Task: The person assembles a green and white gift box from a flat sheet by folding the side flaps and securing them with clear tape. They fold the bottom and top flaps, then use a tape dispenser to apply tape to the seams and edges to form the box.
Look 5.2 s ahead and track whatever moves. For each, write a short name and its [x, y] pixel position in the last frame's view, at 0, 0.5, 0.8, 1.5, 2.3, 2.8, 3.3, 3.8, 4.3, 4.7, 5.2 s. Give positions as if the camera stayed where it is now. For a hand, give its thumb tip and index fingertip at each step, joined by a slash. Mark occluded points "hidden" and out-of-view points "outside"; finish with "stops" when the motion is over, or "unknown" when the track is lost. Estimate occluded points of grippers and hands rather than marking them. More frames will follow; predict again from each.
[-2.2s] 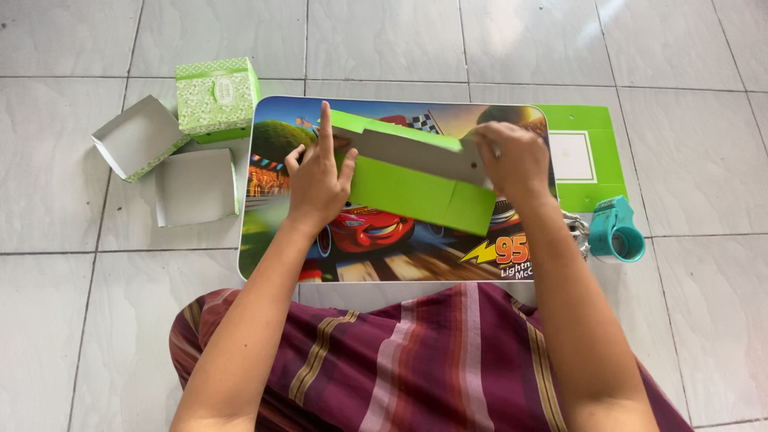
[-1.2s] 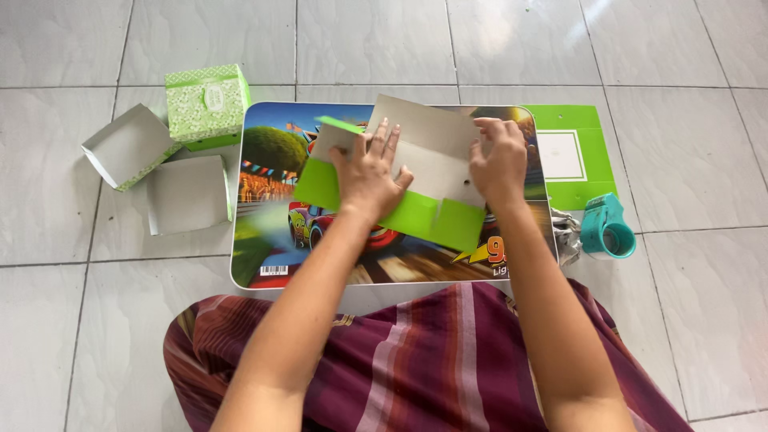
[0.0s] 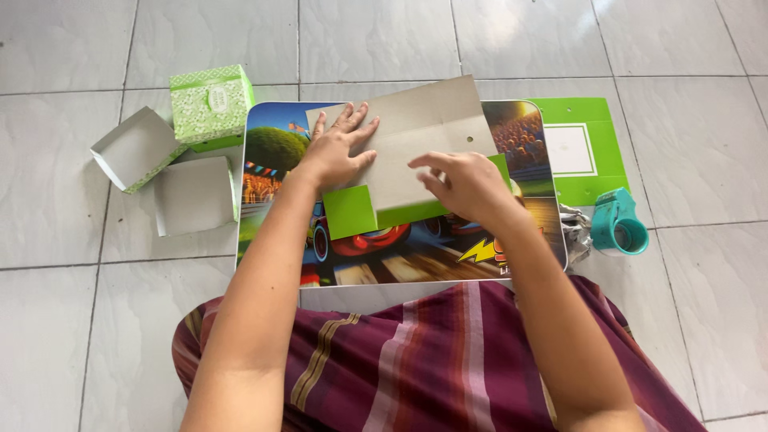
green cardboard box blank: [403, 158] [404, 172] [400, 168] [402, 167] [399, 173] [403, 185] [404, 189] [401, 196] [395, 200] [401, 189] [407, 203]
left hand: [374, 159]/[378, 120] [371, 208]/[372, 125] [362, 250]/[373, 154] [349, 203]/[294, 139] [334, 152]/[328, 114] [339, 137]/[320, 70] [369, 140]/[362, 101] [391, 153]/[365, 109] [379, 150]/[378, 105] [344, 129]/[321, 98] [353, 142]/[351, 122]
right hand: [418, 180]/[412, 166] [443, 242]/[436, 156] [442, 233]/[441, 150] [477, 193]/[515, 145] [467, 180]/[473, 151] [458, 128]/[459, 109] [464, 131]/[461, 118] [464, 130]/[458, 119] [429, 132]/[418, 129] [458, 130]/[447, 106] [405, 134]/[404, 123]

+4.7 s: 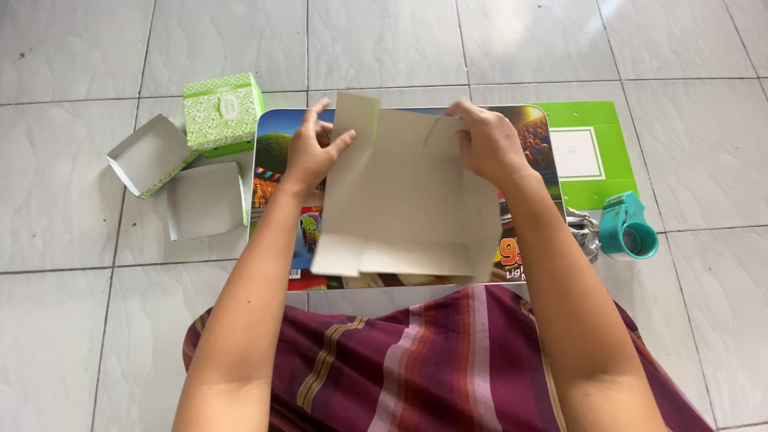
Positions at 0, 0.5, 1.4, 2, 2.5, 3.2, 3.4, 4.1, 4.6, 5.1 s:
green cardboard box blank: [408, 192] [414, 205] [425, 211] [431, 158] [448, 174] [432, 225] [431, 223] [440, 220] [451, 205] [444, 209]
left hand: [352, 133]/[329, 104] [361, 146]/[359, 127] [370, 132]/[362, 104] [349, 110]/[341, 126] [371, 191]/[365, 126] [395, 153]/[393, 124] [385, 152]/[389, 133] [404, 133]/[404, 129] [396, 127]/[385, 138] [402, 124]/[393, 136]
right hand: [465, 133]/[453, 110] [412, 138]/[411, 127] [429, 123]/[416, 113] [468, 108]/[468, 73] [489, 149]/[537, 93] [448, 155]/[441, 130] [441, 150]/[442, 134] [425, 134]/[412, 120] [500, 133]/[501, 123] [475, 140]/[471, 119]

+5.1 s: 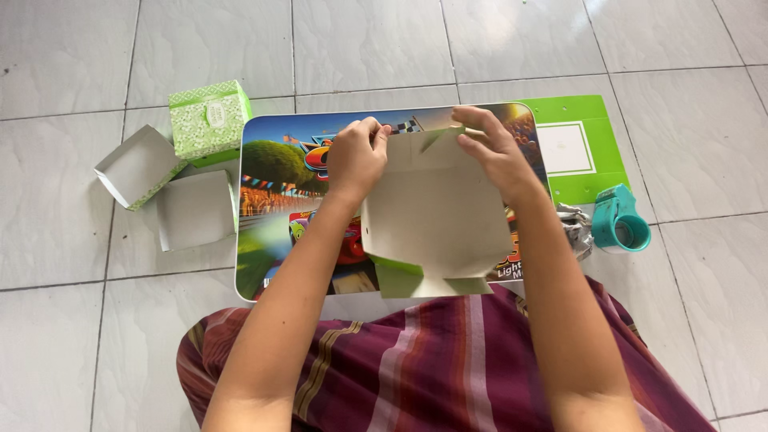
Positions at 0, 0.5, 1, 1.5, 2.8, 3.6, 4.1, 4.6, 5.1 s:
green cardboard box blank: [434, 210] [406, 205] [412, 206] [396, 153] [391, 154] [385, 155] [383, 164] [400, 160] [373, 170]
teal tape dispenser: [619, 221] [619, 221] [619, 221] [619, 221] [619, 221] [619, 221] [619, 221] [619, 221] [606, 188]
left hand: [388, 127]/[380, 139] [374, 131]/[372, 108] [397, 136]/[398, 131] [327, 138]/[319, 143] [329, 145]/[338, 125] [325, 145]/[316, 126] [328, 158]/[328, 115] [372, 125]/[355, 86] [604, 175]/[606, 143]
right hand: [462, 140]/[457, 119] [429, 139]/[427, 123] [421, 134]/[429, 121] [489, 119]/[497, 111] [446, 143]/[449, 137] [439, 126]/[447, 115] [433, 140]/[441, 131] [565, 104]/[569, 108] [596, 188]/[619, 188]

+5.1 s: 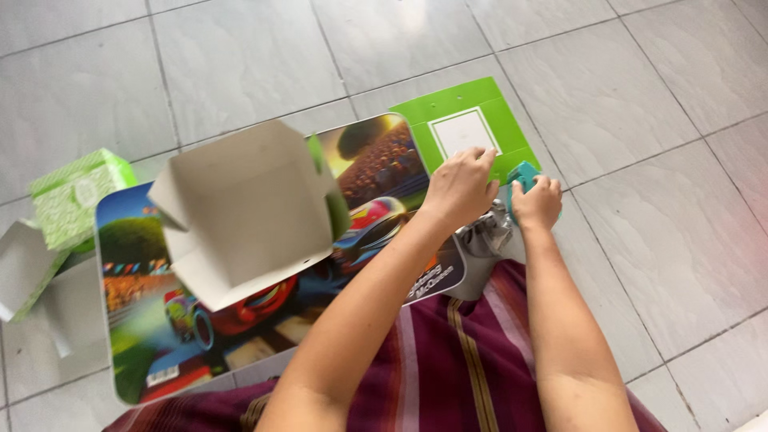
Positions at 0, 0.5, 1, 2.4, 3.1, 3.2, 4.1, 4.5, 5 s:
teal tape dispenser: [523, 182] [524, 151] [479, 122] [263, 226] [241, 244] [242, 245] [262, 236] [236, 254] [252, 201]
piece of clear tape: hidden hidden hidden hidden hidden hidden [251, 178] [228, 186] [221, 172]
left hand: [495, 181]/[492, 150] [490, 159]/[475, 127] [400, 84]/[401, 64] [245, 171]/[247, 165] [230, 181]/[228, 185] [231, 181]/[230, 185] [223, 170]/[223, 174] [191, 162]/[192, 168] [201, 162]/[189, 166]
right hand: [516, 183]/[537, 180] [517, 175]/[522, 174] [527, 136]/[496, 141] [306, 251]/[319, 231] [299, 285]/[287, 222] [302, 289]/[300, 230] [284, 275]/[303, 223] [275, 293]/[285, 241] [286, 238]/[315, 212]

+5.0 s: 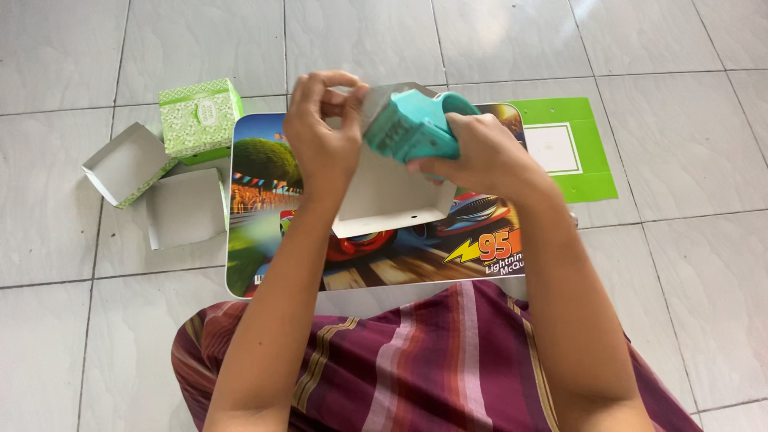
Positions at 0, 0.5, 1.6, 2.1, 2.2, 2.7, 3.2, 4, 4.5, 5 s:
green cardboard box blank: [384, 174] [384, 174] [384, 174] [384, 174] [384, 174] [384, 174] [384, 174] [378, 180] [389, 196] [392, 209]
teal tape dispenser: [418, 126] [422, 144] [441, 109] [515, 119] [506, 127] [516, 139] stops
piece of clear tape: [377, 98] [389, 103] hidden [406, 121] [407, 123] [424, 132] [411, 96] [459, 55] [426, 59] [400, 74]
left hand: [363, 86]/[351, 87] [372, 99]/[363, 99] [404, 112]/[404, 102] [388, 109]/[390, 109] [388, 119]/[389, 112] [406, 132]/[409, 112] [396, 166]/[382, 84] [312, 169]/[292, 113] [325, 159]/[316, 148] [378, 163]/[390, 125]
right hand: [415, 175]/[441, 158] [420, 190]/[450, 167] [413, 139]/[443, 135] [489, 141]/[525, 130] [482, 154]/[518, 141] [427, 128]/[432, 124] [446, 101]/[448, 95] [422, 106]/[464, 67] [421, 129]/[436, 74] [391, 140]/[412, 82]

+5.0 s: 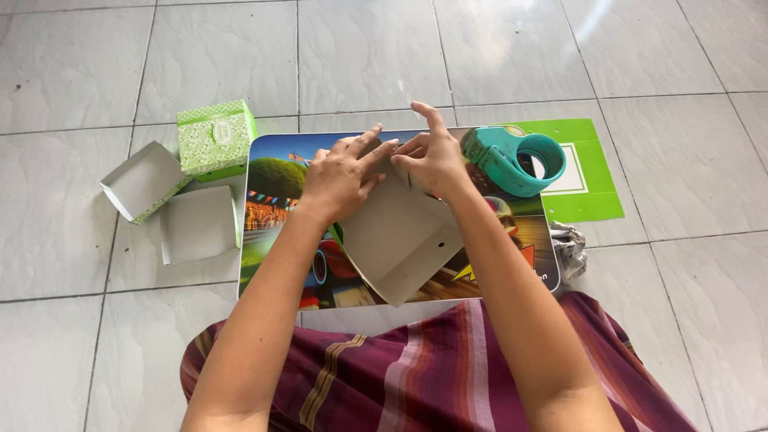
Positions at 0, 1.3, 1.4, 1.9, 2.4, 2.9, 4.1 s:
green cardboard box blank: [396, 224] [375, 221] [375, 220] [379, 226] [382, 131] [373, 149] [356, 125]
piece of clear tape: [404, 95] [444, 115] [447, 111] [441, 115] [448, 95] [457, 66] [427, 142]
left hand: [383, 179]/[395, 143] [347, 153]/[348, 157] [347, 153]/[343, 159] [378, 182]/[381, 150] [372, 125]/[384, 112] [370, 162]/[357, 153] [392, 150]/[395, 147]
right hand: [396, 158]/[416, 102] [429, 168]/[448, 130] [427, 170]/[450, 131] [424, 168]/[446, 126] [435, 149]/[491, 72] [397, 164]/[458, 86] [447, 147]/[454, 143]

